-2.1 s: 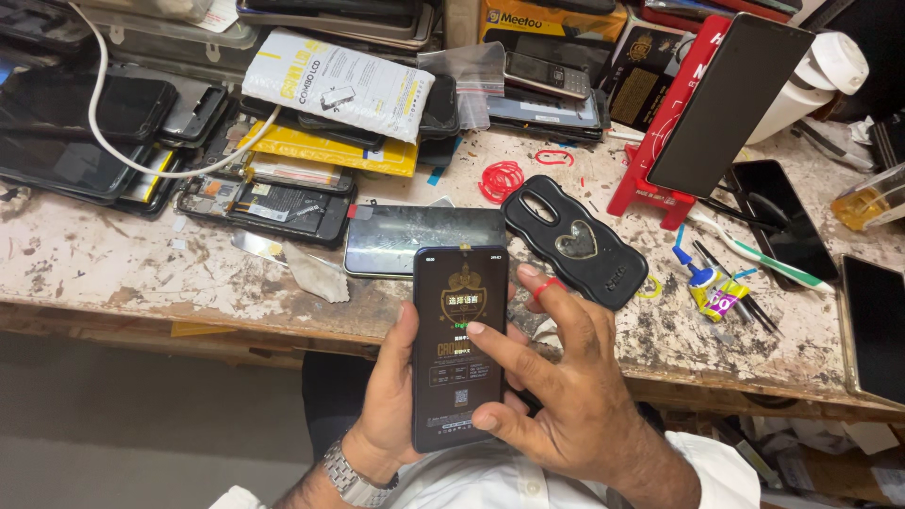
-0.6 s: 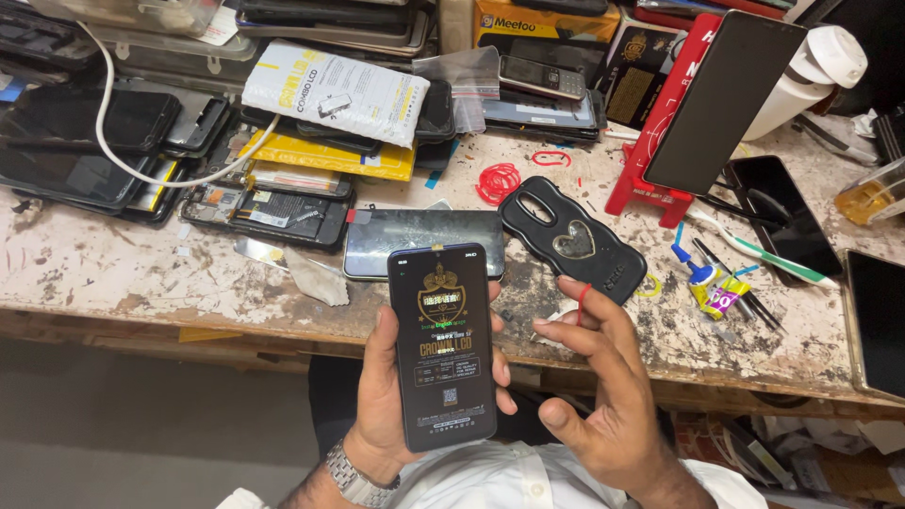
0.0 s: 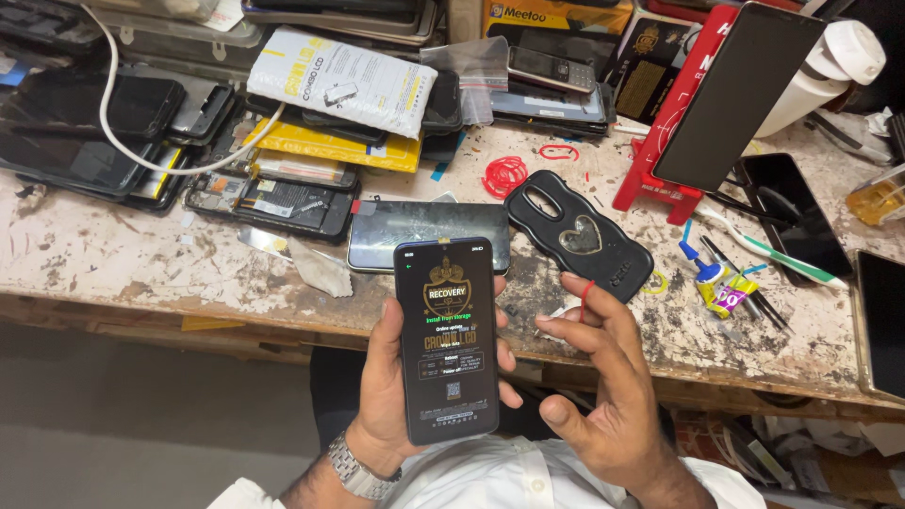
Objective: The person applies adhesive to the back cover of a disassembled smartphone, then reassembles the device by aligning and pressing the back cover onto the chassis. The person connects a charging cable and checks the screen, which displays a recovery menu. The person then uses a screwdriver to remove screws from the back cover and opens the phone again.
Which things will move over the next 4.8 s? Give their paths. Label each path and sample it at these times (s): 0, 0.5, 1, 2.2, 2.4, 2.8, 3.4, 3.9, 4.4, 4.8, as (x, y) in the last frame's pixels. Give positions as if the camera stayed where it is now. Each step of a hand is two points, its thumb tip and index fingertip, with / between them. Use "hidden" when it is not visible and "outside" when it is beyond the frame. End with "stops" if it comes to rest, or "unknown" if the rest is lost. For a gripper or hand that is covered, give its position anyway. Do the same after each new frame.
red rubber band: (584, 298) (582, 305) (541, 335) (584, 302) (586, 298) (581, 303) (577, 307) stops
left hand: (383, 294)/(493, 279) (379, 292)/(492, 274) (381, 294)/(504, 283) (392, 298)/(502, 290) (407, 305)/(497, 292) (405, 313)/(502, 304) (402, 313)/(492, 295) stops
right hand: (543, 403)/(546, 319) (531, 420)/(538, 337) (466, 473)/(470, 382) (528, 423)/(539, 334) (543, 414)/(544, 328) (554, 423)/(548, 331) stops

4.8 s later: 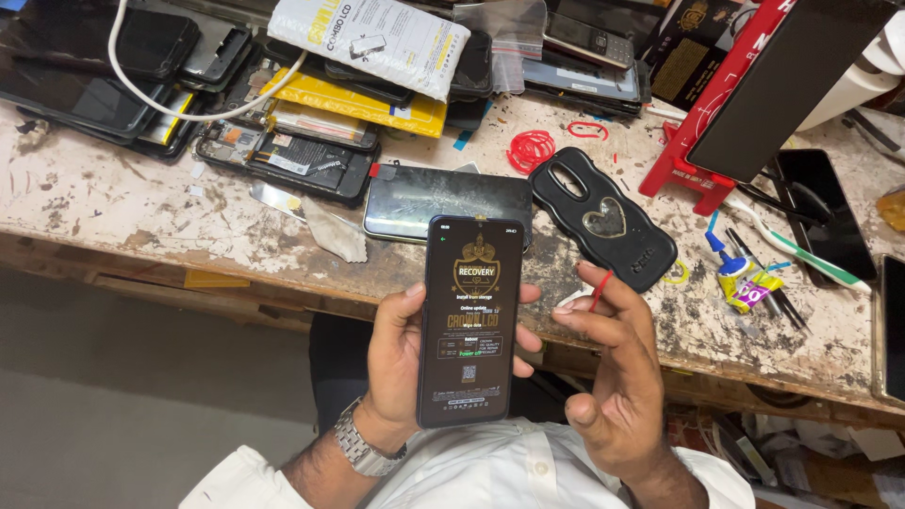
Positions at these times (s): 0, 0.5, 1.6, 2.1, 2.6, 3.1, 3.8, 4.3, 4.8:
blue smartphone: (471, 322) (470, 321) (460, 338) (488, 384) (489, 381) (492, 379) (498, 366) (541, 310) (544, 298)
red rubber band: (601, 290) (600, 289) (599, 282) hidden hidden hidden hidden hidden (616, 254)
left hand: (418, 281)/(509, 266) (415, 281)/(508, 264) (410, 304)/(505, 281) (443, 348)/(536, 352) (441, 349)/(531, 345) (446, 350)/(529, 337) (454, 336)/(539, 324) (548, 360)/(531, 276) (572, 336)/(545, 241)
right hand: (578, 403)/(564, 315) (579, 402)/(565, 315) (577, 389)/(563, 303) (562, 311)/(539, 291) (568, 312)/(544, 292) (570, 311)/(544, 291) (574, 302)/(552, 282) (625, 251)/(604, 233) (641, 262)/(625, 220)

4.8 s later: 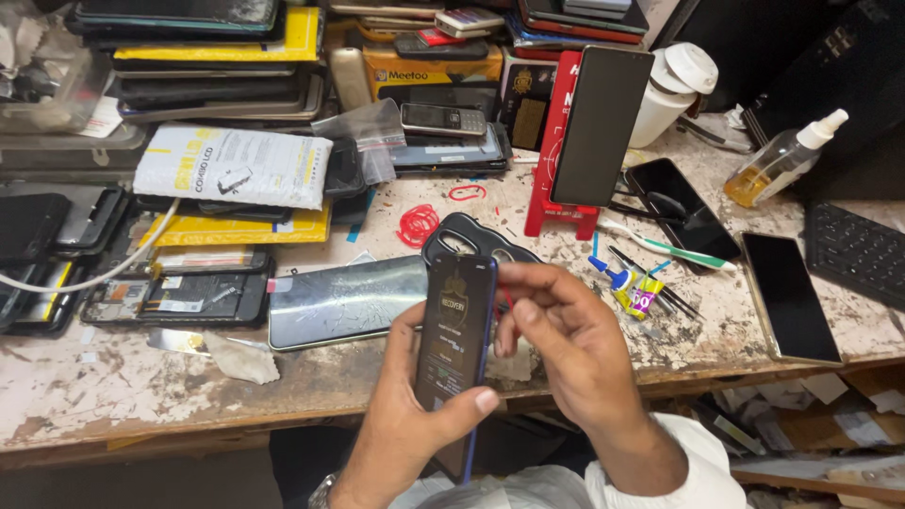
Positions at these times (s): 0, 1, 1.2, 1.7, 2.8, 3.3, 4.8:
blue smartphone: (454, 365) (414, 339) (418, 343) (405, 339) (399, 353) (431, 404) (412, 384)
red rubber band: (502, 308) hidden hidden hidden hidden (478, 264) hidden
left hand: (485, 396)/(446, 308) (454, 358)/(396, 289) (457, 365)/(398, 289) (451, 359)/(387, 292) (407, 368)/(413, 291) (419, 433)/(479, 351) (389, 384)/(444, 373)
right hand: (523, 311)/(503, 274) (484, 428)/(470, 383) (481, 423)/(465, 379) (479, 426)/(463, 386) (477, 406)/(463, 373) (470, 340)/(474, 303) (536, 369)/(543, 341)

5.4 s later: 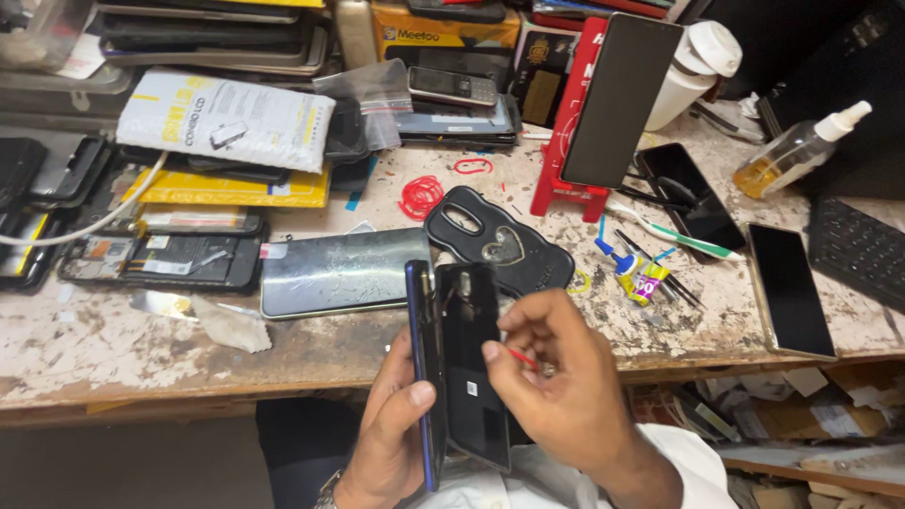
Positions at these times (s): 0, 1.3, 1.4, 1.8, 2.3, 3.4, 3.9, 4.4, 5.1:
blue smartphone: (424, 375) (378, 329) (376, 329) (399, 334) (400, 327) (410, 330) (409, 331) (415, 333) (419, 325)
dark phone back cover: (474, 365) (434, 325) (434, 325) (464, 336) (465, 337) (470, 347) (470, 347) (474, 349) (478, 340)
red rubber band: (522, 358) (620, 295) stops
silver precision screwdriver: (659, 273) hidden hidden (671, 298) (657, 279) (498, 281) (500, 274) (501, 285) (502, 268)
left hand: (422, 386)/(446, 312) (369, 340)/(401, 287) (370, 341)/(400, 290) (373, 334)/(419, 321) (370, 318)/(417, 311) (385, 322)/(428, 317) (386, 327)/(432, 321) (393, 327)/(436, 320) (399, 317)/(439, 316)
right hand: (493, 351)/(511, 329) (639, 303)/(626, 288) (654, 294)/(651, 281) (654, 297)/(668, 281) (642, 282)/(651, 266) (499, 301)/(499, 270) (495, 296)/(496, 279) (491, 287)/(502, 264) (499, 284)/(499, 264)

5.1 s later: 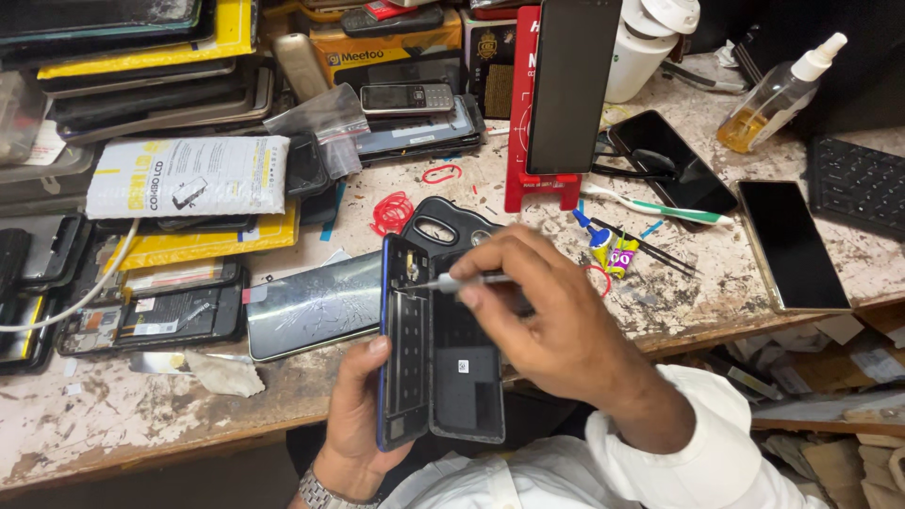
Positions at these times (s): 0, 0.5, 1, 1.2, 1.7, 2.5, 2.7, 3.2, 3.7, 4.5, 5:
blue smartphone: (406, 342) (407, 340) (392, 347) (395, 342) (365, 331) (370, 329) (372, 329) (377, 326) (381, 326) stops
dark phone back cover: (467, 348) (468, 349) (456, 345) (458, 341) (431, 319) (436, 317) (438, 317) (440, 314) (448, 326) stops
silver precision screwdriver: (460, 281) (471, 278) (556, 267) (583, 277) (575, 305) (568, 293) (566, 289) (561, 279) (418, 289) (408, 295) (404, 301)
left hand: (384, 338)/(425, 330) (385, 339)/(429, 323) (365, 345)/(405, 336) (367, 340)/(402, 331) (335, 330)/(379, 310) (345, 333)/(386, 307) (346, 331)/(389, 309) (356, 331)/(399, 306) (360, 331)/(401, 302) (369, 323)/(406, 293) (369, 319)/(402, 296)
right hand: (465, 295)/(464, 274) (475, 303)/(474, 261) (553, 281)/(554, 254) (580, 290)/(582, 266) (565, 317)/(571, 293) (551, 307)/(518, 270) (565, 315)/(522, 268) (543, 287)/(530, 267) (406, 299)/(371, 278) (429, 289)/(373, 268) (432, 292)/(377, 267)

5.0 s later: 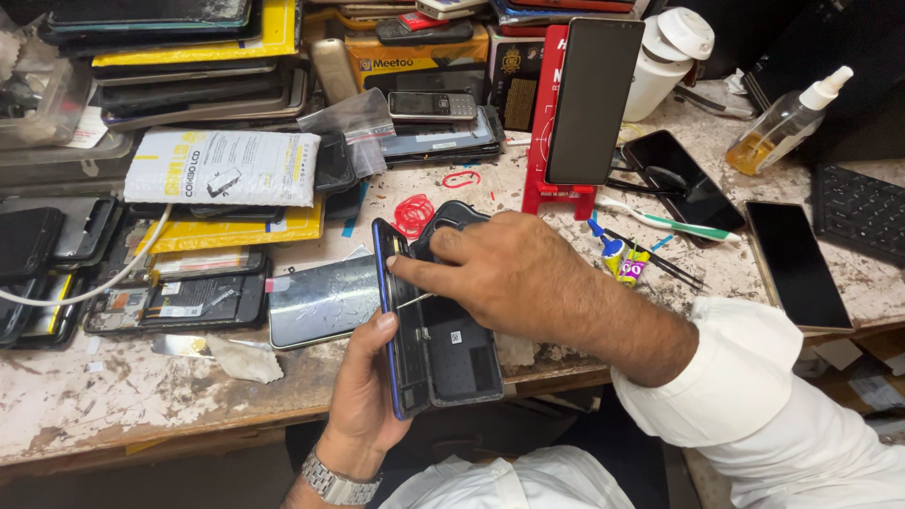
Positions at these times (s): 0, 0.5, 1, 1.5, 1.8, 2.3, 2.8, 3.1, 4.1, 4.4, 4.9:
blue smartphone: (402, 318) (400, 320) (410, 307) (383, 334) (406, 349) (429, 347) (458, 327) (458, 327) (470, 325) (472, 325) (472, 334)
dark phone back cover: (458, 322) (457, 318) (481, 297) (527, 263) (526, 256) (518, 269) (513, 252) stops
silver precision screwdriver: (426, 297) (495, 260) (521, 259) (561, 228) (557, 230) (557, 237) (588, 274) (543, 285) (529, 267) (541, 269) (544, 280)
left hand: (388, 315)/(419, 295) (386, 316)/(424, 291) (389, 305)/(434, 279) (340, 312)/(427, 275) (352, 312)/(443, 291) (383, 308)/(460, 290) (470, 320)/(494, 285) (469, 321)/(491, 283) (484, 322)/(507, 283) (485, 321)/(507, 283) (416, 279)/(498, 272)
right hand: (453, 291)/(402, 263) (473, 262)/(469, 236) (499, 272)/(518, 257) (541, 237)/(559, 223) (542, 237)/(558, 219) (536, 246)/(550, 228) (582, 287)/(588, 257) (549, 306)/(543, 274) (541, 293)/(540, 263) (539, 288)/(551, 242) (539, 294)/(544, 267)

